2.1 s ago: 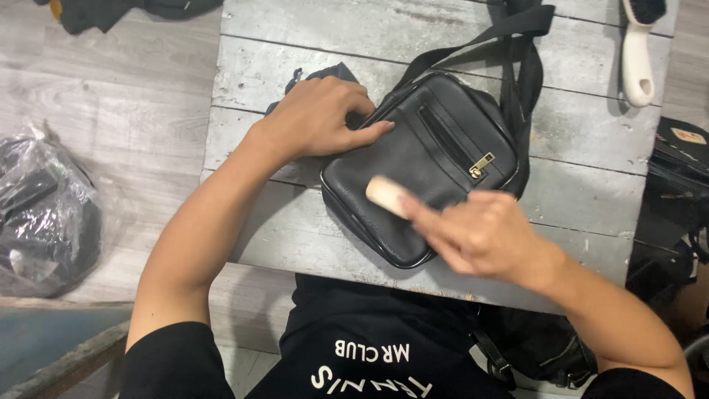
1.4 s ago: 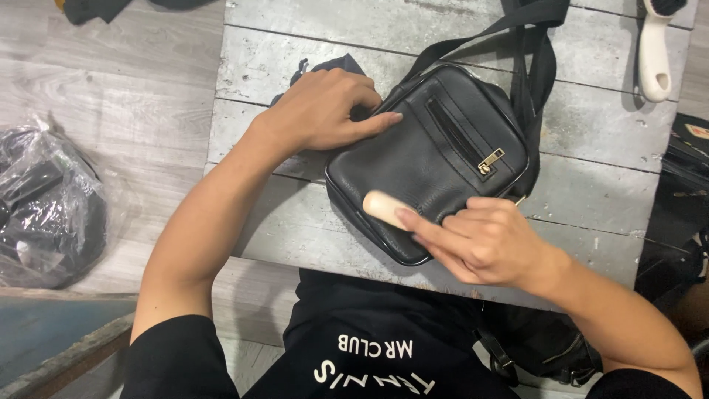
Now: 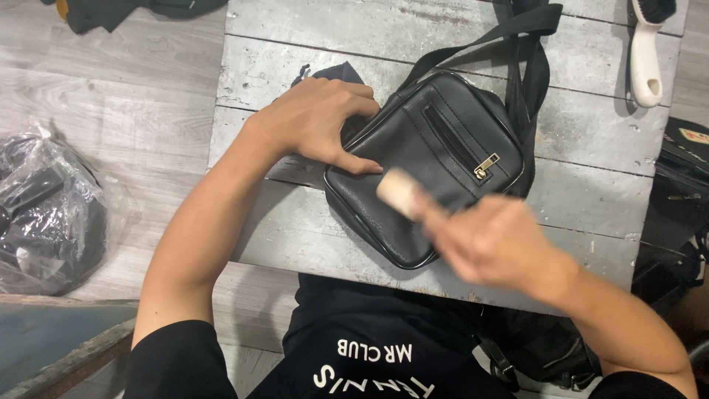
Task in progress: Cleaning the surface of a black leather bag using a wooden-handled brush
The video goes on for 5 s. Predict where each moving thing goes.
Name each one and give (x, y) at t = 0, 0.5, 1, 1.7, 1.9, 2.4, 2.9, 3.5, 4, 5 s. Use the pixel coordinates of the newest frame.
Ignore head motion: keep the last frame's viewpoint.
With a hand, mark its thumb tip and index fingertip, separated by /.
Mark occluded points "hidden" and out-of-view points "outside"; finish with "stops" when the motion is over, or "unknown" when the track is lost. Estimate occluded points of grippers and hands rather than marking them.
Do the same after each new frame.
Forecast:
wooden-handled brush: (417, 204) (423, 201) (420, 208) (425, 197) (485, 106) (467, 111) (416, 183) (459, 122) (398, 196) (392, 184)
dark gray cloth: (333, 76) (333, 76) (333, 76) (337, 72) (376, 56) (406, 163) (338, 59) (343, 65) stops
left hand: (378, 174)/(363, 130) (379, 174)/(346, 131) (378, 175)/(346, 130) (384, 135)/(359, 123) (376, 118)/(403, 94) (427, 219)/(426, 219) (378, 91)/(377, 89) (398, 109)/(373, 112) (399, 105)/(375, 111) (393, 97)/(378, 106)
right hand: (436, 235)/(416, 213) (449, 216)/(421, 188) (444, 234)/(418, 200) (453, 198)/(437, 193) (496, 127)/(493, 97) (476, 130)/(471, 100) (434, 205)/(417, 181) (469, 145)/(460, 104) (415, 214)/(395, 192) (414, 200)/(394, 182)

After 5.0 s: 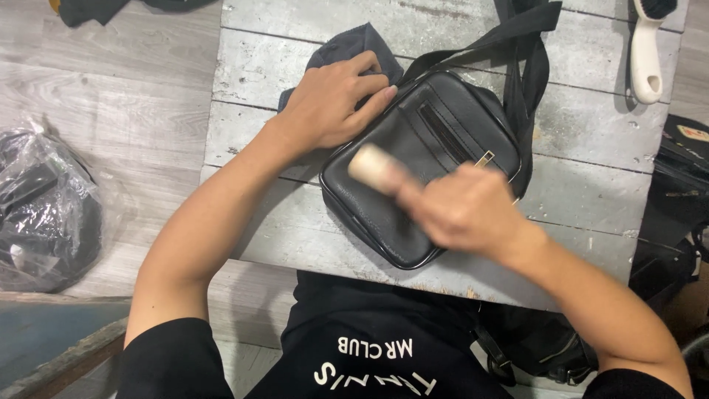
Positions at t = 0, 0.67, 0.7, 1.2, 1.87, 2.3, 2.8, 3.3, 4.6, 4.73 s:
wooden-handled brush: (392, 180) (440, 137) (424, 159) (393, 225) (459, 132) (423, 174) (435, 185) (417, 197) (416, 191) (447, 153)
right hand: (414, 196)/(394, 178) (450, 169)/(431, 138) (444, 182)/(420, 150) (414, 243)/(391, 220) (463, 158)/(452, 125) (439, 190)/(423, 163) (458, 206)/(435, 174) (426, 225)/(422, 181) (427, 211)/(412, 171) (450, 183)/(439, 147)

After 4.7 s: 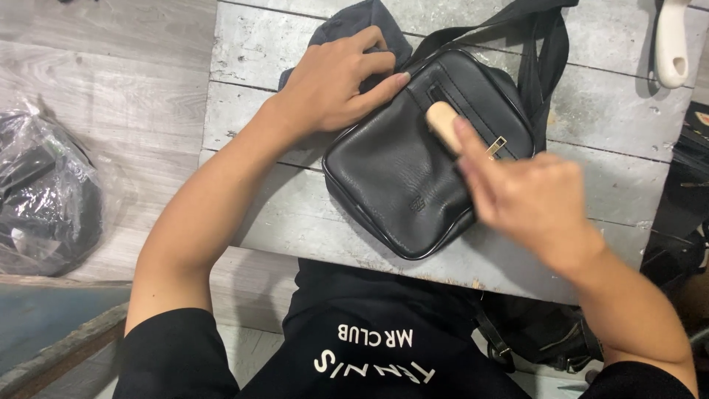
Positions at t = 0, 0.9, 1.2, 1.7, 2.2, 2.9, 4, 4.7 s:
black leather shoulder bag: (428, 153) (428, 148) (428, 150) (428, 149) (430, 148) (422, 154) (421, 151) (490, 112)
wooden-handled brush: (459, 137) (440, 154) (467, 134) (432, 180) (402, 212) (494, 98) (501, 80) (695, 27)
dark gray cloth: (349, 37) (349, 37) (349, 37) (349, 37) (349, 37) (351, 28) (279, 15) (311, 42)
left hand: (406, 78)/(380, 85) (402, 77)/(380, 81) (402, 76)/(378, 81) (410, 90)/(370, 90) (408, 102)/(371, 97) (394, 59)/(389, 50) (343, 46)/(332, 30) (412, 193)/(434, 141)
right hand: (461, 169)/(450, 131) (452, 174)/(438, 129) (481, 155)/(471, 117) (442, 204)/(436, 158) (417, 227)/(400, 202) (501, 107)/(516, 126) (501, 98)/(509, 112) (674, 45)/(643, 51)

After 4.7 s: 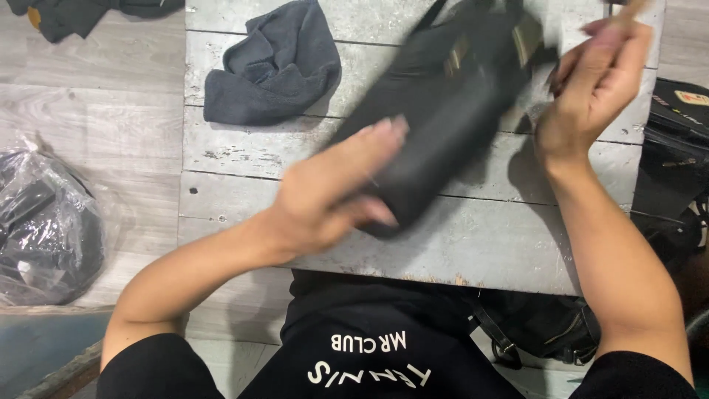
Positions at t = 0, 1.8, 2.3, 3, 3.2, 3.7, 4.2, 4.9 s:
black leather shoulder bag: (438, 114) (401, 126) (402, 127) (400, 128) (390, 144) (393, 144) stops
wooden-handled brush: (627, 16) (481, 54) (474, 63) (472, 61) (453, 78) (451, 99) (394, 174) (435, 120)
right hand: (609, 34)/(586, 42) (491, 73)/(491, 68) (485, 80)/(486, 74) (480, 80)/(486, 79) (468, 95)/(477, 92) (455, 121)/(481, 131) (412, 181)/(438, 182) (441, 147)/(471, 159)

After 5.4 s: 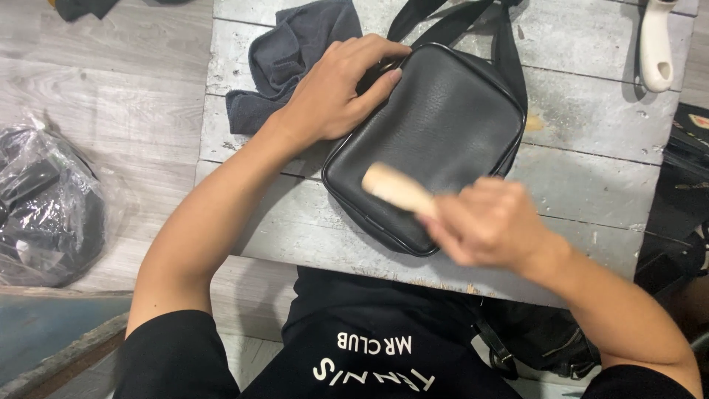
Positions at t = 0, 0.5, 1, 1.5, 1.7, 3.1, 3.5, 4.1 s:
wooden-handled brush: (410, 196) (422, 174) (464, 128) (412, 193) (449, 142) (420, 176) (447, 138) (461, 124)
right hand: (429, 203)/(461, 213) (440, 183)/(472, 197) (464, 154)/(496, 172) (422, 210)/(458, 221) (458, 160)/(491, 184) (437, 184)/(475, 197) (454, 152)/(486, 174) (467, 138)/(494, 159)

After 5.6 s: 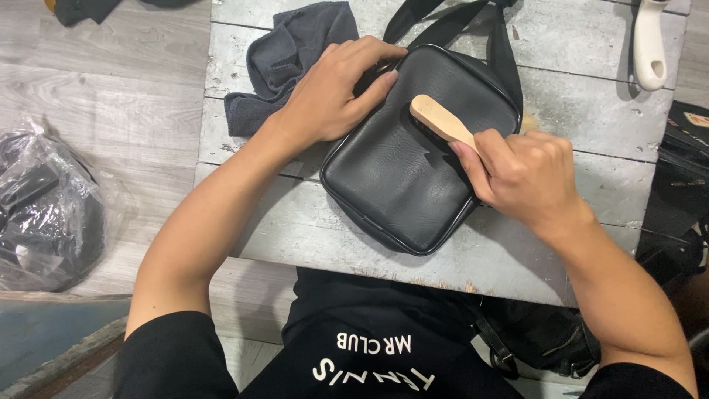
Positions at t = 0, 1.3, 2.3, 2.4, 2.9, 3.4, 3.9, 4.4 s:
wooden-handled brush: (451, 129) (434, 148) (432, 160) (472, 115) (477, 102) stops
dark gray cloth: (287, 64) (287, 64) (287, 64) (287, 64) (312, 51) (330, 79) (416, 153) (404, 150)
left hand: (393, 75)/(405, 58) (394, 75)/(406, 57) (393, 75)/(404, 57) (392, 74)/(404, 57) (354, 74)/(338, 46) (339, 59)/(345, 27) (404, 187)/(428, 184) (399, 157)/(420, 163)
right hand: (460, 140)/(493, 161) (444, 165)/(477, 182) (447, 173)/(481, 183) (469, 142)/(502, 163) (482, 115)/(511, 139) stops

